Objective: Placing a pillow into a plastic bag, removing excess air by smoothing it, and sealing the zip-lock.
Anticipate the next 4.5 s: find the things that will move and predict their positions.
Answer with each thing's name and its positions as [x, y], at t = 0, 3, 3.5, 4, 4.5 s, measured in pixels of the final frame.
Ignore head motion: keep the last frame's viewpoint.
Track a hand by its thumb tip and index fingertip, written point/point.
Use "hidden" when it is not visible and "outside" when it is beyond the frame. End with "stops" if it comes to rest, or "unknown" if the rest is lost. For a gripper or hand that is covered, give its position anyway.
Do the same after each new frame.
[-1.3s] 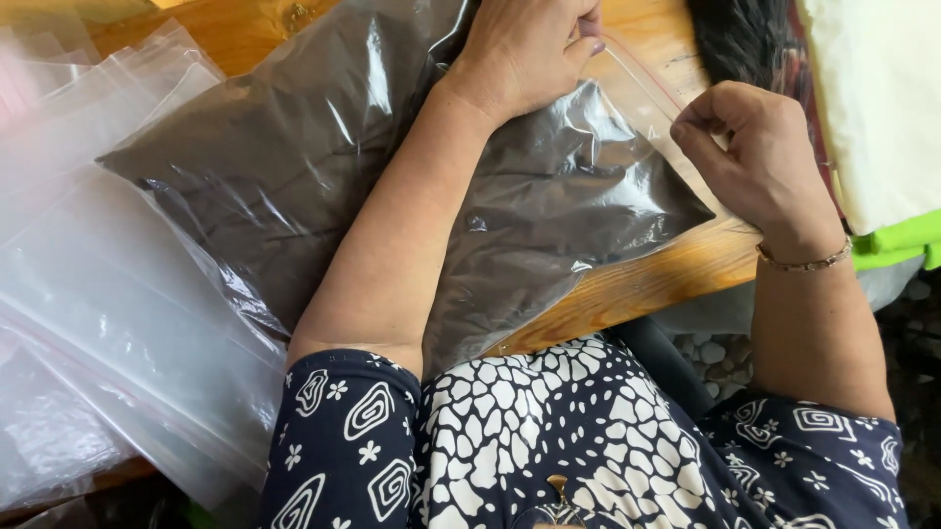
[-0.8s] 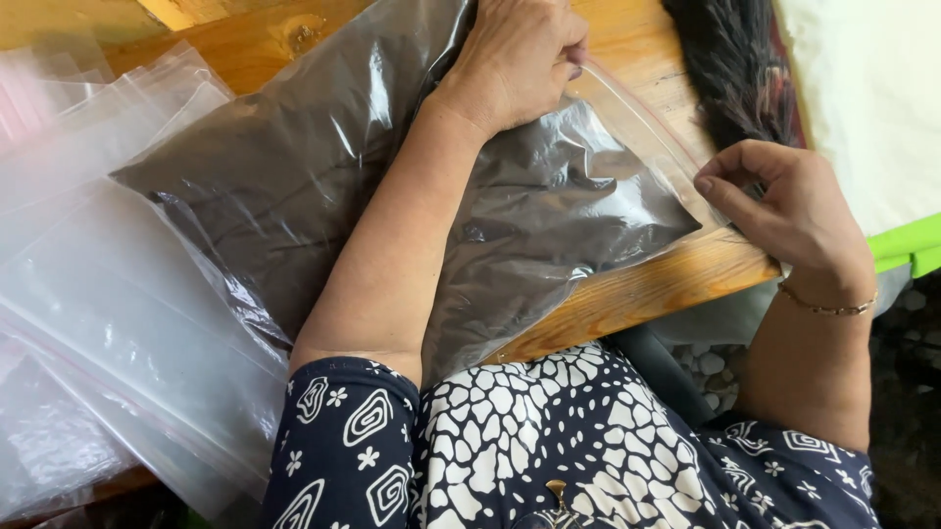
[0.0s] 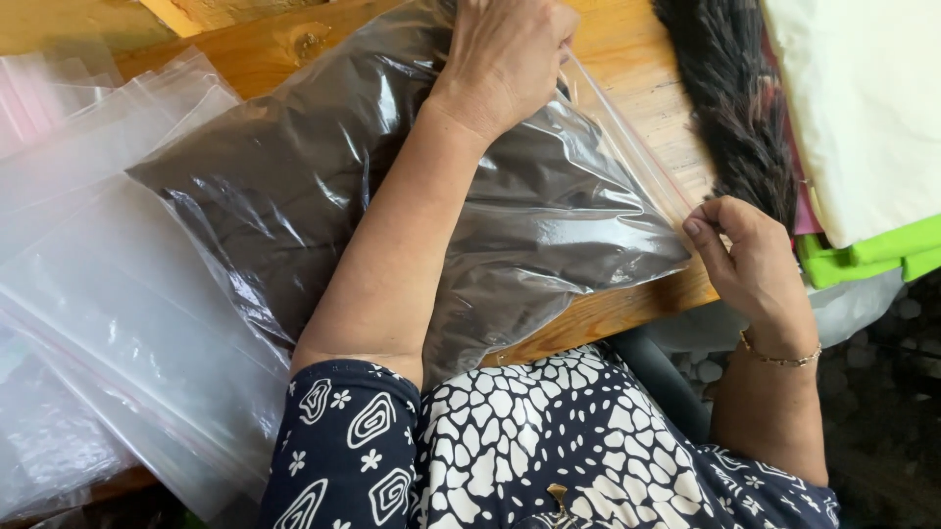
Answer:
dark brown pillow in a clear zip-lock bag: [419, 184] [405, 181] [401, 188] [448, 215] [458, 221]
right hand: [693, 221]/[702, 235] [621, 85]/[664, 106] [672, 250]/[699, 281] [671, 323]/[710, 348] [653, 105]/[657, 113]

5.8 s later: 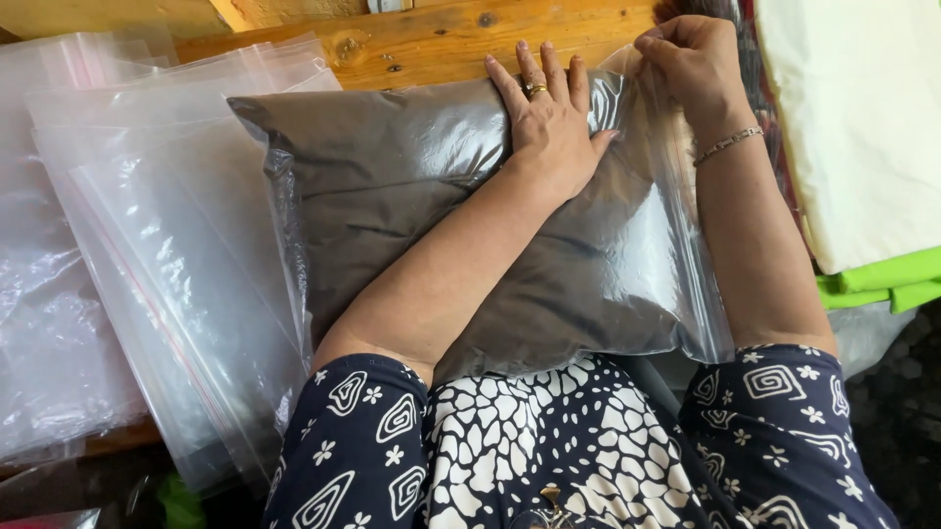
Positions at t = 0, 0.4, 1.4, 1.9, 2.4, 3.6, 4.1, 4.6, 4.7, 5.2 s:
dark brown pillow in a clear zip-lock bag: [478, 220] [472, 220] [521, 178] [511, 208] [497, 251] [522, 235] [506, 235] [504, 235] [499, 222] [509, 200]
right hand: [638, 41]/[641, 52] [644, 38]/[649, 51] [727, 74]/[734, 87] unknown

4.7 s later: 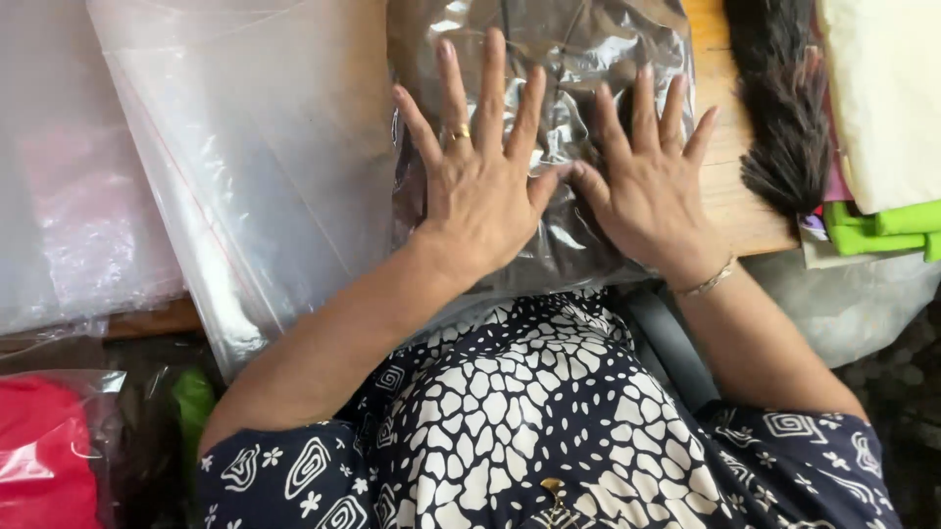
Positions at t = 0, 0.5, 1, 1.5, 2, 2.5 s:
dark brown pillow in a clear zip-lock bag: [541, 125] [551, 110] [555, 110] [531, 104] [531, 103] [545, 104]
left hand: [571, 155]/[529, 56] [563, 183]/[531, 98] outside outside outside [568, 39]/outside
right hand: [576, 156]/[608, 79] [574, 174]/[603, 99] outside outside outside [580, 108]/[602, 23]

